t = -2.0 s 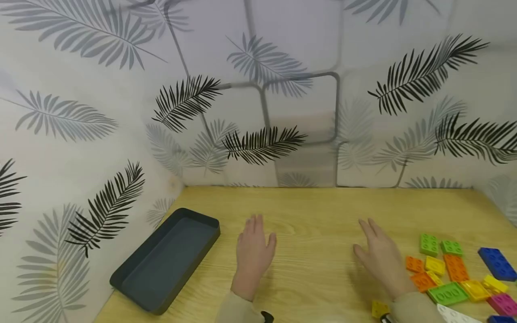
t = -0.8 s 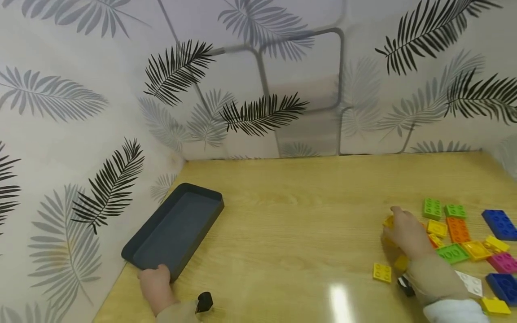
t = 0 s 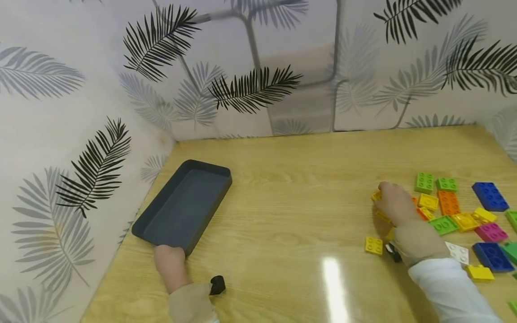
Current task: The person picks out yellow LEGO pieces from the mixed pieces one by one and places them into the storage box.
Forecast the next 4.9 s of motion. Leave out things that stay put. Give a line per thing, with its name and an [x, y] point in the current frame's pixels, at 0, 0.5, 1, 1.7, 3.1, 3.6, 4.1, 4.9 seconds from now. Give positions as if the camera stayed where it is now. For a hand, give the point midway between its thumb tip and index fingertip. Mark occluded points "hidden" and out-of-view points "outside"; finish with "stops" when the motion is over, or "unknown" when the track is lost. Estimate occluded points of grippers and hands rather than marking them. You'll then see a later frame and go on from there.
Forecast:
dark gray storage tray: [183, 206] [231, 194] [263, 191] [278, 191] stops
yellow square brick, hollow underside showing: [376, 196] [376, 196] [375, 198] [334, 181] [277, 203] [276, 206] [277, 206] [281, 206]
left hand: [178, 244] [212, 228] [238, 221] [247, 218] [248, 217] [248, 216] [252, 221] [252, 222]
right hand: [370, 194] [369, 195] [367, 194] [329, 179] [275, 200] [275, 202] [278, 200] [351, 226]

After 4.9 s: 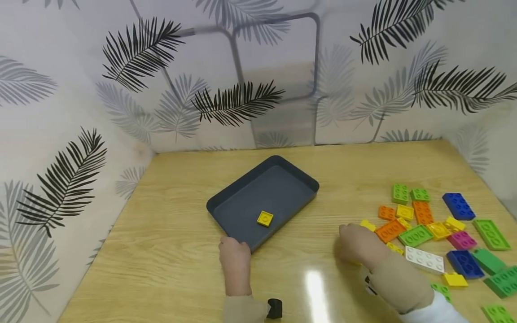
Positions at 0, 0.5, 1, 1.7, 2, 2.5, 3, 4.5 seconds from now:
yellow square four-stud brick: [349, 254] [346, 253] [337, 228] [295, 217] [279, 218] [260, 219] [250, 230] [255, 232]
right hand: [335, 237] [340, 243] [330, 222] [292, 211] [276, 210] [259, 214] [248, 222] [281, 210]

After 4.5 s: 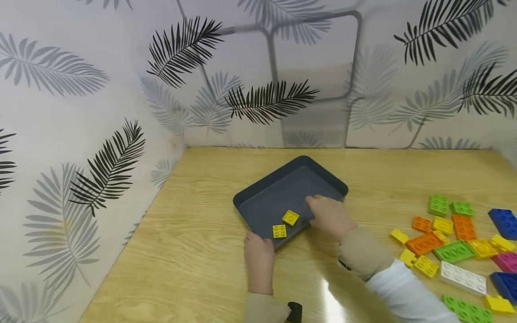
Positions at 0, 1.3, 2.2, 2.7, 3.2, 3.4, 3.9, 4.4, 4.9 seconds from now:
small yellow two-stud brick: [399, 236] hidden [391, 226] [370, 215] [352, 202] [348, 201] [332, 200] [306, 204] [303, 209]
left hand: [260, 232] [261, 232] [261, 232] [260, 232] [260, 232] [260, 232] [265, 238] stops
right hand: [307, 212] [386, 225] [382, 224] [362, 214] [346, 201] [343, 202] [328, 200] [303, 201] [300, 205]

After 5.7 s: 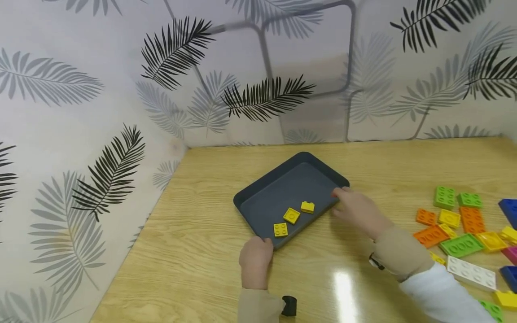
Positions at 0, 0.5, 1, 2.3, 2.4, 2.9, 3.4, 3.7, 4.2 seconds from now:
small chunky yellow brick: [411, 254] [411, 254] [412, 257] hidden hidden hidden [332, 201] [327, 196] hidden
right hand: [328, 201] [366, 220] [383, 235] [375, 222] [370, 216] [341, 201] [325, 195] [319, 192] [313, 193]

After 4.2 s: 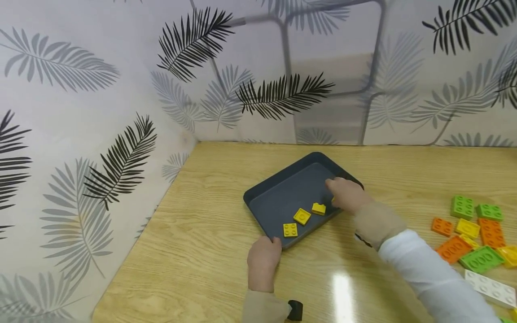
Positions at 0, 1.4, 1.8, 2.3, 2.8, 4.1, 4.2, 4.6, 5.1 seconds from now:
yellow square brick, hollow underside showing: [468, 229] hidden hidden hidden hidden [360, 186] [357, 186] [346, 189] [346, 192]
right hand: [326, 194] [407, 201] unknown

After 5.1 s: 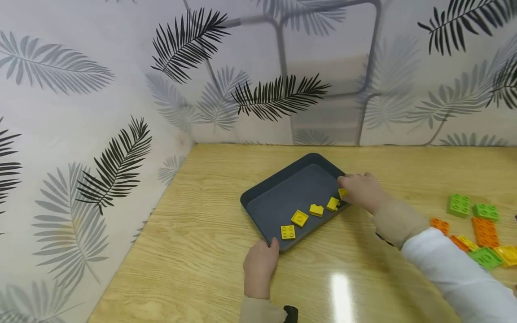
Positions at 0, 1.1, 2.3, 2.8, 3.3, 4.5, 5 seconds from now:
small yellow brick: hidden hidden hidden hidden [487, 213] [331, 206] [287, 224]
right hand: [337, 192] [405, 196] unknown

